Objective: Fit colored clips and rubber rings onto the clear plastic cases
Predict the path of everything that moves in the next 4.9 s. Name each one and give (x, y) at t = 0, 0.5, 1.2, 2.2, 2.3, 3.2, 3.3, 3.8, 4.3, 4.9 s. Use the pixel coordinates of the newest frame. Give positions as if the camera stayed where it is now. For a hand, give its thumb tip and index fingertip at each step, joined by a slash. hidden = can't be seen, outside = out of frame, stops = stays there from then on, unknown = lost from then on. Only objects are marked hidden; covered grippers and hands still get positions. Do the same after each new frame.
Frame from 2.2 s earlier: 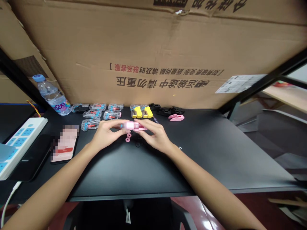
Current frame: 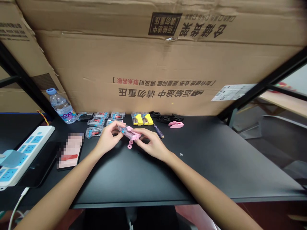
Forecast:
clear case with pink clip: (129, 133) (134, 128) (124, 119) (129, 120) stops
pink clip: (176, 125) (176, 125) (176, 125) (176, 125) (174, 126) (129, 132) (126, 131) (126, 131) (126, 131) (130, 136)
pink rubber ring: (130, 146) (130, 146) (130, 146) (130, 146) (130, 146) (130, 146) (130, 146) (129, 147) (131, 142) (133, 136)
left hand: (126, 132)/(125, 128) (121, 134)/(124, 129) (120, 134)/(123, 132) (122, 133)/(125, 133) (121, 132)/(124, 132) (131, 136)/(131, 133) (128, 133)/(128, 131) (129, 133)/(128, 131) (128, 133)/(127, 132) (133, 140)/(131, 139)
right hand: (136, 139)/(131, 131) (140, 131)/(137, 124) (131, 121)/(128, 118) (178, 125)/(173, 123) (176, 126)/(172, 125) (136, 134)/(135, 136) (134, 139)/(133, 140) (129, 149)/(128, 149) (129, 153)/(131, 153) (134, 136)/(135, 136)

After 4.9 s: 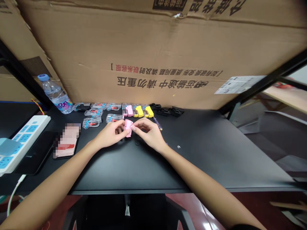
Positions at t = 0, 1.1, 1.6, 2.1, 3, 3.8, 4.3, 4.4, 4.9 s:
pink rubber ring: (129, 135) (129, 135) (129, 135) (129, 135) (129, 135) (134, 125) (132, 130) stops
left hand: (131, 131)/(129, 131) (131, 131)/(129, 131) (130, 131)/(127, 132) (129, 136)/(126, 134) (127, 127)/(126, 123) (122, 125)/(129, 125) (123, 127)/(130, 131) stops

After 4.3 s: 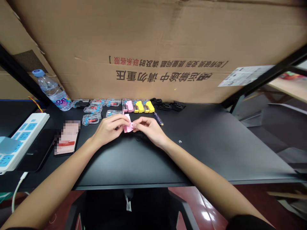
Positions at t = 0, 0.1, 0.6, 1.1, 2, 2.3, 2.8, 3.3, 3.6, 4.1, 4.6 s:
pink clip: (128, 123) (128, 124) (128, 123) (129, 124) (129, 124) (128, 122) (132, 117) (138, 115) (140, 117) (143, 116) (144, 115)
clear plastic case: (114, 113) (114, 113) (114, 113) (114, 113) (114, 113) (114, 113) (114, 114) (115, 115) (113, 123) (120, 123) (121, 121)
left hand: (123, 123)/(130, 127) (123, 124)/(130, 127) (124, 124)/(130, 128) (125, 125)/(130, 130) (125, 125)/(131, 130) (127, 123)/(129, 121) (121, 112)/(125, 114) (116, 120)/(118, 120) (113, 116)/(118, 116) (119, 128)/(123, 120) (121, 123)/(123, 119)
right hand: (131, 125)/(133, 126) (131, 124)/(134, 126) (132, 125)/(137, 119) (132, 126)/(132, 118) (132, 126)/(134, 118) (134, 122)/(133, 117) (134, 120)/(134, 118) (142, 112)/(142, 105) (143, 111)/(140, 108) (145, 109)/(141, 109) (141, 112)/(142, 112)

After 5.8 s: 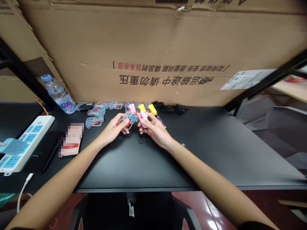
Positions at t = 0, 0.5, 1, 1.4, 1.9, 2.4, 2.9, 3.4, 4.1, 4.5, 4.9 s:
pink clip: (143, 119) (143, 123) (141, 126) (139, 128) (139, 129) (139, 130) (139, 118) (142, 116) (138, 121) (143, 112) (144, 110)
clear plastic case: (130, 120) (127, 120) (130, 121) (132, 123) (133, 124) (132, 124) (130, 114) (130, 112) (130, 116) (137, 111) (138, 109)
left hand: (131, 119)/(130, 119) (132, 120)/(127, 118) (134, 122)/(130, 118) (135, 125)/(134, 122) (136, 126)/(135, 123) (135, 127)/(135, 123) (127, 117)/(126, 118) (128, 118)/(126, 116) (134, 129)/(133, 130) (122, 117)/(121, 108) (121, 118)/(122, 116)
right hand: (140, 119)/(141, 116) (142, 118)/(138, 120) (138, 121)/(138, 128) (135, 125)/(136, 132) (136, 126)/(138, 134) (135, 126)/(137, 133) (142, 119)/(140, 118) (144, 116)/(142, 116) (137, 124)/(134, 124) (144, 115)/(142, 120) (145, 113)/(143, 119)

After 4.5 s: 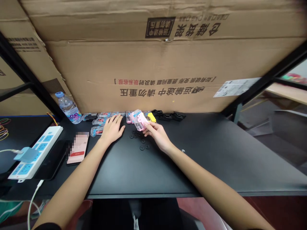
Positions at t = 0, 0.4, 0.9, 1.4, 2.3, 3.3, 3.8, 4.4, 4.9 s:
pink clip: (142, 121) (143, 119) (133, 120) (122, 118) stops
clear plastic case: (137, 119) (138, 118) (128, 121) (119, 117) stops
clear plastic case: (118, 115) (119, 121) (116, 151) (115, 153) (122, 136) hidden hidden hidden hidden
black clip: (167, 116) (167, 116) (167, 116) (167, 116) hidden (167, 117) (133, 132) (130, 133) (132, 136)
left hand: (123, 125)/(123, 117) (123, 126)/(123, 125) (128, 139)/(128, 141) (130, 141)/(128, 145) (125, 133)/(128, 133) (125, 132)/(129, 132) (134, 134)/(135, 127) (130, 132)/(131, 123) (133, 136)/(133, 130)
right hand: (143, 123)/(142, 128) (144, 121)/(143, 127) (136, 123)/(136, 125) (124, 123)/(125, 122) (157, 120)/(153, 120) (162, 116)/(160, 114) (138, 132)/(137, 130) (139, 135)/(140, 135) (135, 136)/(136, 133)

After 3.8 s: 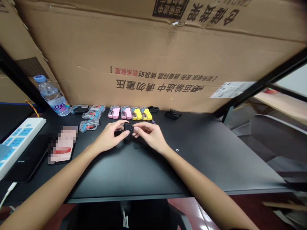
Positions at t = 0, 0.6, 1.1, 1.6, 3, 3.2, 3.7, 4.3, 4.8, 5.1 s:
black clip: (128, 128) (124, 129) (126, 133) (126, 133) (123, 124) (121, 122) (123, 129) (128, 134) stops
black rubber ring: hidden hidden hidden hidden (138, 139) (138, 139) (137, 135) (130, 134) stops
left hand: (129, 132)/(130, 124) (124, 129)/(126, 119) (127, 133)/(128, 126) (128, 135)/(129, 126) (123, 127)/(125, 116) (122, 124)/(122, 113) (122, 128)/(126, 125) (120, 129)/(126, 134) (121, 129)/(127, 136) (122, 130)/(128, 137)
right hand: (134, 129)/(133, 127) (134, 132)/(135, 131) (130, 134)/(131, 130) (130, 134)/(132, 131) (138, 125)/(139, 128) (137, 138)/(138, 134) (136, 137)/(137, 135) (130, 135)/(131, 133) (131, 135)/(133, 125) (131, 134)/(134, 125)

